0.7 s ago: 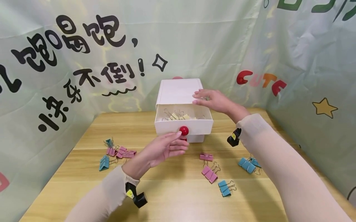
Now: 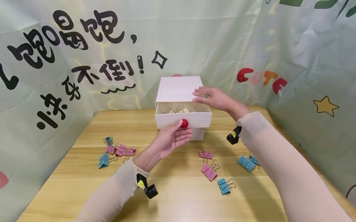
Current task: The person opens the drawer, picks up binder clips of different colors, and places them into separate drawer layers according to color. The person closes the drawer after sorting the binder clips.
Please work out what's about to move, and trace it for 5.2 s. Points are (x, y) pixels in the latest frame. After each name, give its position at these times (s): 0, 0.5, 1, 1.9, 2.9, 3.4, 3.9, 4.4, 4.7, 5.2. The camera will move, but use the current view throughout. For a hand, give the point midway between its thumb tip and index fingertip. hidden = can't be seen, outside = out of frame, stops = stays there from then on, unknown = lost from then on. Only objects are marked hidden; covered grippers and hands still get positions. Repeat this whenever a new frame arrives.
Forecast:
white top drawer with red knob: (184, 117) (183, 113) (182, 110) stops
white middle drawer with red knob: hidden hidden (182, 124) (182, 124) (182, 123) (183, 127) (183, 131) (184, 134) stops
left hand: (189, 124) (188, 116) (187, 112) (187, 114) (188, 124) (189, 129) (190, 138) (190, 145) (184, 150) (171, 155)

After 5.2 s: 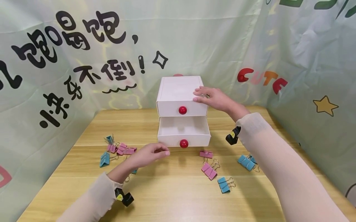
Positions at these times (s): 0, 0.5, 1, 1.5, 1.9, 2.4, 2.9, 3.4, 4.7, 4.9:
pink binder clip: (130, 151) (130, 151) (130, 151) (134, 151) (136, 147) (138, 140) (149, 128) (165, 123) (177, 132) (176, 132)
left hand: (172, 154) (151, 147) (135, 145) (136, 153) (139, 150) (143, 143) (155, 130) (170, 125) (181, 128) (176, 129)

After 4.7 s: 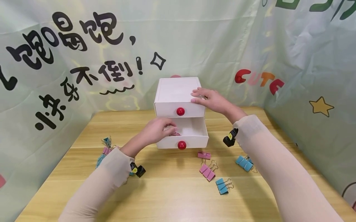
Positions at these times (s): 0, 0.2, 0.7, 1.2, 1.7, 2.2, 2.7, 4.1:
left hand: (179, 129) (174, 130) (159, 131) (140, 135) (125, 140) (118, 145) (120, 150) (120, 150)

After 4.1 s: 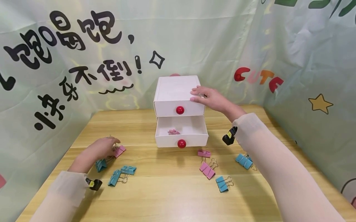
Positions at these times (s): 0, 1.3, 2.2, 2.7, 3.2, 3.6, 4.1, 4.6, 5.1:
pink binder clip: (120, 151) (122, 153) (132, 143) (138, 133) (150, 127) (163, 124) (176, 124) (179, 126) (182, 130)
left hand: (120, 149) (122, 153) (134, 144) (140, 134) (153, 129) (166, 124) (178, 126) (183, 130) (182, 129)

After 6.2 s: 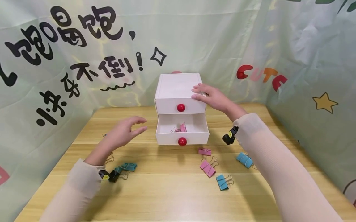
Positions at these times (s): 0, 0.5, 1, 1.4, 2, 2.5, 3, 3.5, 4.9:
pink binder clip: (108, 152) (108, 152) (108, 152) (108, 152) (108, 152) (108, 150) (108, 148) (112, 142) (140, 126)
left hand: (149, 125) (128, 125) (117, 132) (112, 139) (109, 147) (112, 150) (111, 150) (116, 142) (143, 127)

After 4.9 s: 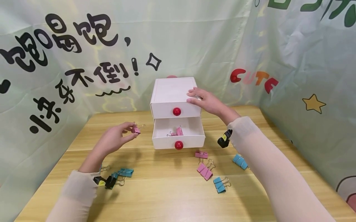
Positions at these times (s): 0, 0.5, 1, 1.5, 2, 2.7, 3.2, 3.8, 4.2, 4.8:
pink binder clip: (136, 130) (148, 125) (158, 122) (165, 125) (162, 133) stops
left hand: (139, 131) (152, 127) (162, 124) (170, 126) (168, 116) (161, 88) (165, 90) (167, 95) stops

